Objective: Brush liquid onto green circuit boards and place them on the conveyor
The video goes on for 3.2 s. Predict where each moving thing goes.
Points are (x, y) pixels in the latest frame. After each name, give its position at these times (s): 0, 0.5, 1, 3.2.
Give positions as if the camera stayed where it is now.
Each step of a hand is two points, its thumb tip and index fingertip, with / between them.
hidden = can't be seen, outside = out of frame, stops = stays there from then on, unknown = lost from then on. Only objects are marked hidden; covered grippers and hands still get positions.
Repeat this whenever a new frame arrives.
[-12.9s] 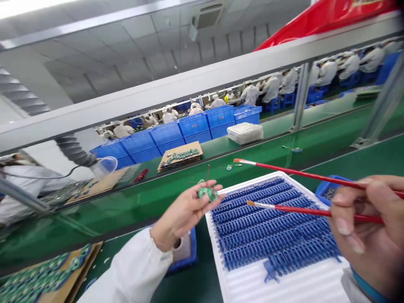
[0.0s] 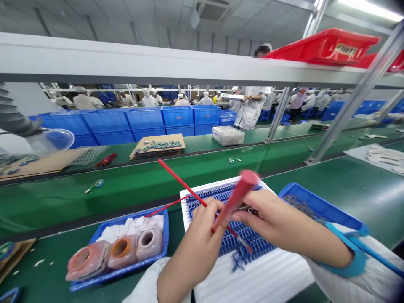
red brush with wide tip: (201, 200) (200, 202) (198, 202) (103, 209)
red brush with narrow tip: (232, 202) (205, 180) (201, 180) (73, 239)
bunch of small metal springs: (247, 209) (225, 210) (218, 209) (93, 198)
left hand: (228, 210)/(231, 220) (224, 208)/(225, 222) (222, 207)/(223, 223) (94, 193)/(102, 207)
right hand: (235, 210)/(230, 217) (228, 201)/(225, 208) (229, 210)/(220, 208) (211, 198)/(214, 196)

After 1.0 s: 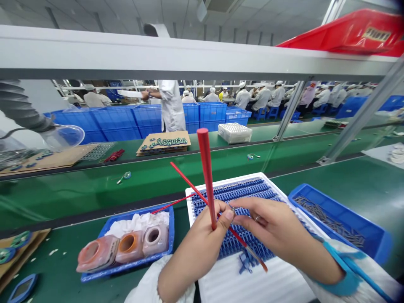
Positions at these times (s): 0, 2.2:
red brush with wide tip: (205, 201) (109, 206)
red brush with narrow tip: (208, 178) (80, 238)
bunch of small metal springs: (226, 210) (99, 196)
left hand: (230, 208)/(231, 225) (100, 191)/(109, 205)
right hand: (239, 212)/(229, 209) (217, 197)/(220, 194)

